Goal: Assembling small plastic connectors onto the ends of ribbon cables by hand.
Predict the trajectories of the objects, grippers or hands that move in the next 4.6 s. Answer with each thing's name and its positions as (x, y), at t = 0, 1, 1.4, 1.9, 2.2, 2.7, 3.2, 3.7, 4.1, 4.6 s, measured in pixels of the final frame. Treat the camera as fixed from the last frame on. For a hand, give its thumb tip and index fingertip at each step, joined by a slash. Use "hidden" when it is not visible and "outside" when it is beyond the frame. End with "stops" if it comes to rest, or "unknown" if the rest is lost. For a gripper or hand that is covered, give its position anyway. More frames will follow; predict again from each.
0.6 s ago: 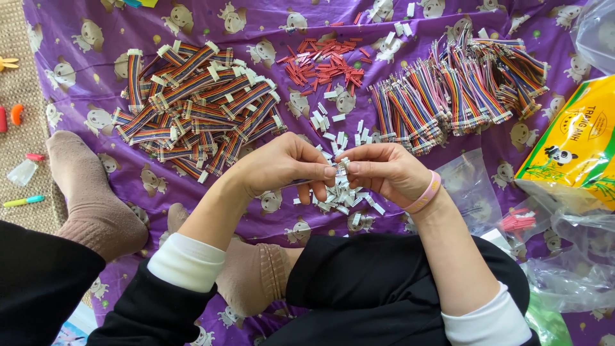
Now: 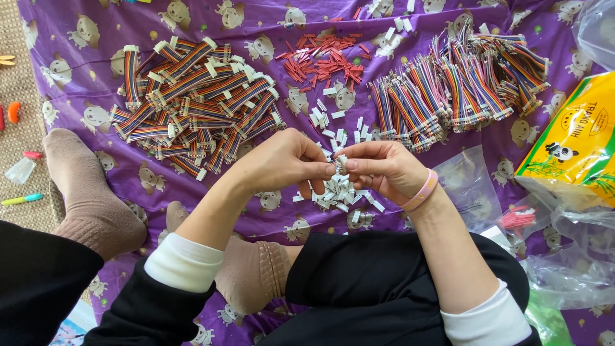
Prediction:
rainbow ribbon cable with white connector: (335, 166) (335, 157) (334, 157) (331, 158) (329, 158) (334, 159) (334, 155) (334, 155) (333, 151) hidden
left hand: (330, 174)/(330, 183) (332, 167)/(330, 179) (320, 158)/(324, 165) (318, 156)/(327, 163) (317, 155)/(326, 165) (323, 164)/(325, 179) (329, 159)/(324, 173) (327, 163)/(327, 162) (329, 157)/(325, 155) (246, 104)/(238, 83)
right hand: (353, 165)/(343, 154) (341, 163)/(340, 152) (347, 158)/(345, 147) (349, 157)/(344, 148) (348, 159)/(343, 149) (347, 160)/(345, 149) (340, 161)/(340, 150) (343, 161)/(341, 150) (341, 155)/(340, 146) (401, 132)/(400, 134)

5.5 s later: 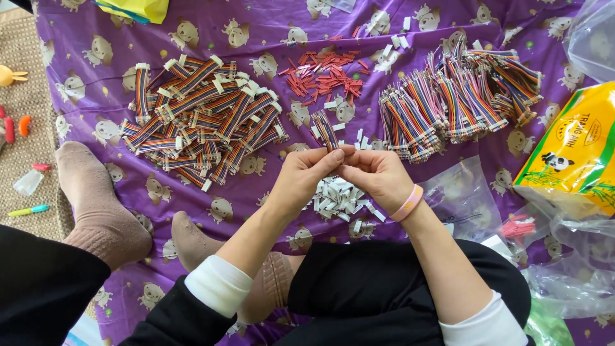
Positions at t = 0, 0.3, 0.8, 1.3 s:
rainbow ribbon cable: (327, 135) (327, 135) (328, 178) (333, 192)
left hand: (339, 151)/(350, 155) (339, 154)/(347, 152) (344, 164)/(351, 163) (351, 175)/(357, 180)
right hand: (337, 169)/(335, 168) (336, 178)/(330, 179) (360, 144)/(347, 149) (345, 156)/(344, 160)

